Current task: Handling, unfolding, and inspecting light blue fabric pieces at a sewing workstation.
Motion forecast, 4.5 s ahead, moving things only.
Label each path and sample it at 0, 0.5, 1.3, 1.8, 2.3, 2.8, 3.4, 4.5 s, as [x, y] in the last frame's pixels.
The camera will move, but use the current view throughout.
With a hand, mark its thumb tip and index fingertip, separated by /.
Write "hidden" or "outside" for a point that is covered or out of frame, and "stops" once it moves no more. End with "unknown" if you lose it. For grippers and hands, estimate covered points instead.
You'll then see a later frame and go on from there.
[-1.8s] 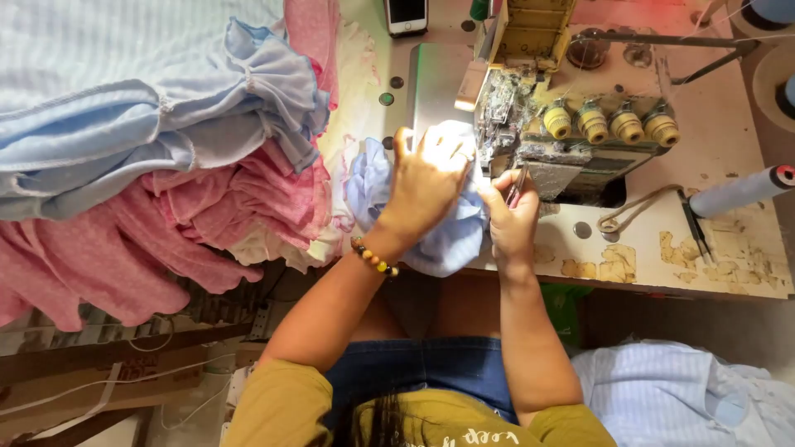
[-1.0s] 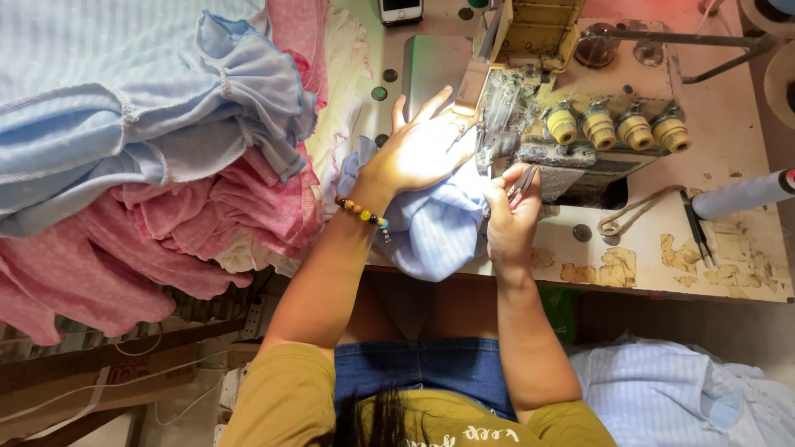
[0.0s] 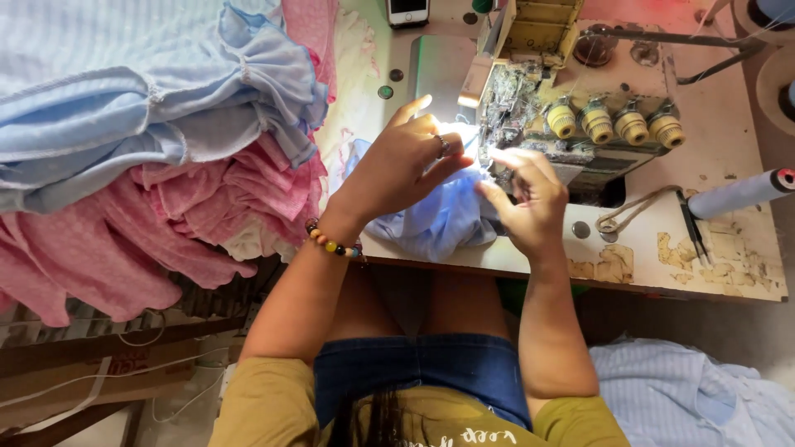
light blue striped garment: [432, 211] [427, 179] [420, 155] [417, 148] [417, 144] [409, 157] [399, 150] [406, 159]
small dark thread snips: [520, 192] [496, 229] [499, 234] [497, 223] [495, 210] [478, 253] [487, 216] [493, 215]
left hand: [468, 162]/[453, 161] [428, 227]/[450, 183] [449, 189]/[466, 154] [453, 165]/[457, 138] [450, 166]/[440, 150] [463, 170]/[462, 149] [464, 156]/[441, 142] [436, 196]/[454, 185]
right hand: [479, 181]/[492, 156] [477, 202]/[482, 201] [482, 214]/[492, 209] [481, 198]/[489, 195] [487, 187]/[489, 181] [457, 217]/[461, 219] [468, 192]/[479, 184] [473, 191]/[483, 183]

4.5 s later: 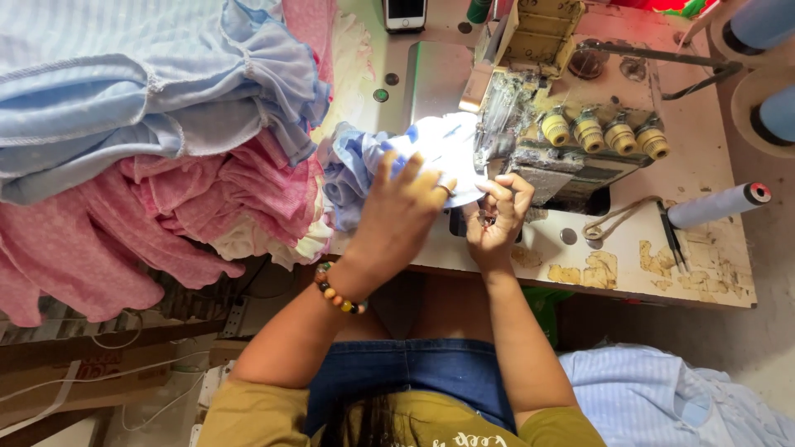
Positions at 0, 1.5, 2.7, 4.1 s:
light blue striped garment: [404, 161] [396, 168] [378, 165] [369, 172]
left hand: [433, 199]/[451, 188] [454, 229]/[458, 213] [465, 143]/[461, 130] [432, 152]/[424, 131]
right hand: [468, 195]/[478, 187] [468, 196]/[474, 192] [478, 197]/[492, 192] [474, 171]/[488, 180]

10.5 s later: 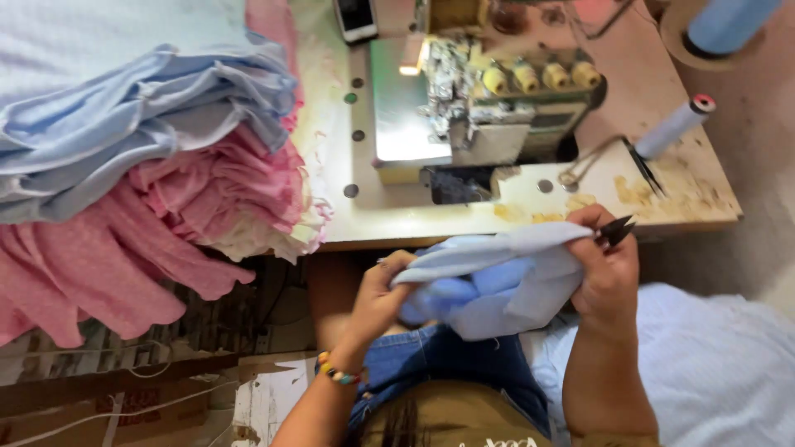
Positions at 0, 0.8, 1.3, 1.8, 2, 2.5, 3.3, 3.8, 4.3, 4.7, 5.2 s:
light blue striped garment: [491, 279] [404, 216] [386, 191] [384, 180] [381, 180] [381, 166] [361, 124] [347, 174] [391, 186] [372, 162] [374, 155]
small dark thread snips: [614, 230] [533, 189] [453, 183] [432, 172] [430, 175] [434, 181] [431, 180] [435, 185] [441, 187] [432, 184] [428, 180]
left hand: [421, 272]/[425, 272] [365, 184]/[332, 123] [385, 98]/[379, 72] [406, 109]/[402, 92] [405, 103]/[406, 79] [387, 195]/[357, 117] [341, 173]/[297, 121] [284, 217]/[263, 234] [355, 234]/[345, 180] [334, 170]/[331, 153] [328, 173]/[334, 161]
right hand: [563, 237]/[567, 226] [500, 186]/[497, 197] [451, 162]/[443, 146] [424, 149]/[422, 138] [421, 153]/[419, 140] [418, 164]/[420, 145] [419, 157]/[416, 146] [428, 161]/[412, 155] [419, 173]/[419, 160] [409, 167]/[408, 153] [417, 161]/[411, 149]

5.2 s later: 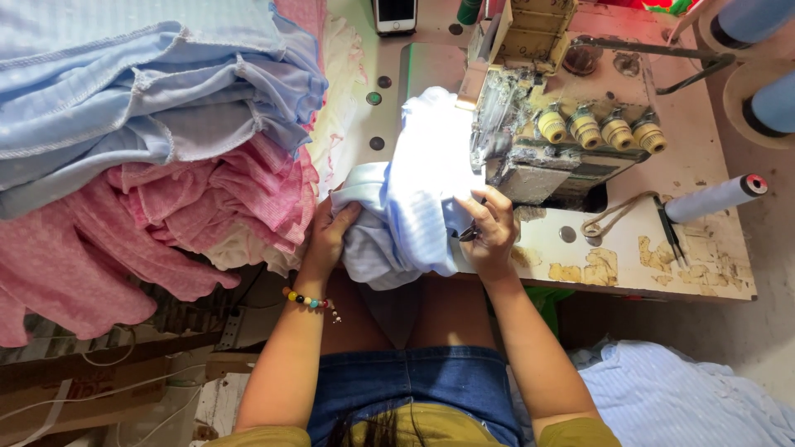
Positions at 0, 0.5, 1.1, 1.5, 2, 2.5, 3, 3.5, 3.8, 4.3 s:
light blue striped garment: [412, 192] [414, 189] [412, 181] [406, 173] [401, 171] [412, 171] [414, 173] [410, 195] [402, 167] [403, 166]
small dark thread snips: [466, 232] [475, 232] [475, 234] [468, 244] [467, 242] [472, 231] [481, 226] [480, 238] [477, 234] [473, 237]
left hand: [358, 201]/[367, 189] [359, 194]/[372, 187] [341, 175]/[355, 161] [336, 163]/[340, 142] [330, 167]/[330, 147] [356, 178]/[337, 145] [387, 196]/[387, 191] [362, 245]/[390, 184] [355, 166]/[332, 134] [347, 164]/[346, 140]
right hand: [457, 207]/[455, 196] [471, 206]/[461, 197] [460, 208]/[457, 197] [456, 214]/[452, 203] [459, 212]/[450, 201] [456, 211]/[468, 203] [468, 202]/[484, 183] [450, 221]/[455, 212] [463, 213]/[455, 209] [446, 217]/[457, 219]

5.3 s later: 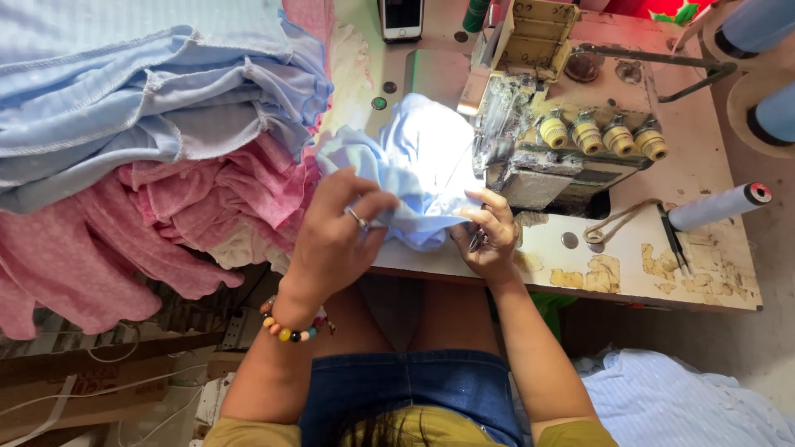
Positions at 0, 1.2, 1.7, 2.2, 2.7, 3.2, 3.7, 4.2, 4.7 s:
light blue striped garment: [407, 171] [404, 180] [418, 169] [408, 145] [402, 153] [401, 163] [399, 153] [395, 150] [382, 149]
small dark thread snips: [477, 238] [482, 232] [486, 230] [485, 230] [488, 229] [489, 226] [490, 225] [494, 226] [496, 231]
left hand: [381, 206]/[392, 201] [426, 247]/[436, 243] [356, 193]/[369, 166] [390, 194]/[400, 174] [415, 213]/[416, 214] [453, 247]/[452, 249] [465, 216]/[467, 217] [468, 201]/[477, 193] [458, 153]/[458, 139]
right hand: [449, 219]/[458, 216] [474, 205]/[463, 195] [477, 203]/[467, 195] [467, 202]/[469, 195] [474, 203]/[470, 195] [479, 201]/[475, 191] [474, 204]/[477, 194] [479, 199]/[494, 190] [477, 204]/[492, 211]

